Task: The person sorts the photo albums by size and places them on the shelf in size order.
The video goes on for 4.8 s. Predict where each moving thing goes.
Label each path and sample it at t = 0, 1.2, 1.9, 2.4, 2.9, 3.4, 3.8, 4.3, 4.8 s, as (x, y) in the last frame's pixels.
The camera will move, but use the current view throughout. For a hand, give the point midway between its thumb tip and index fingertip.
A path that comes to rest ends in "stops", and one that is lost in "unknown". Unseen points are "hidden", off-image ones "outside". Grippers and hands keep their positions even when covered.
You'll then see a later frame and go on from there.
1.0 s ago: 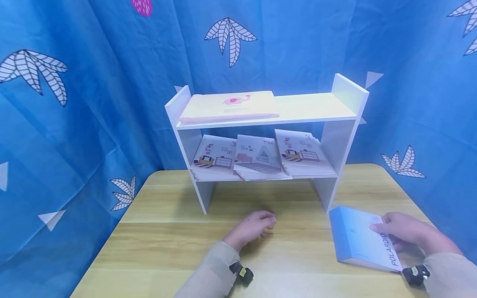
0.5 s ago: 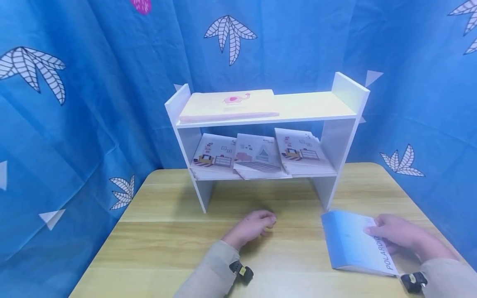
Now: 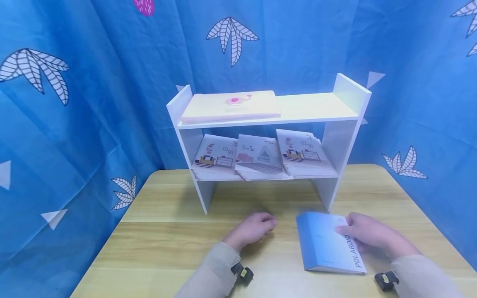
blue Polaroid photo album: (331, 242) (291, 231) (288, 231) (285, 226) (284, 218) (293, 218) (307, 168) (321, 88) hidden
left hand: (274, 223) (271, 220) (270, 218) (264, 213) (262, 210) (265, 210) (276, 160) (292, 88) unknown
right hand: (340, 231) (296, 224) (296, 225) (297, 232) (297, 224) (309, 221) (326, 173) (341, 92) unknown

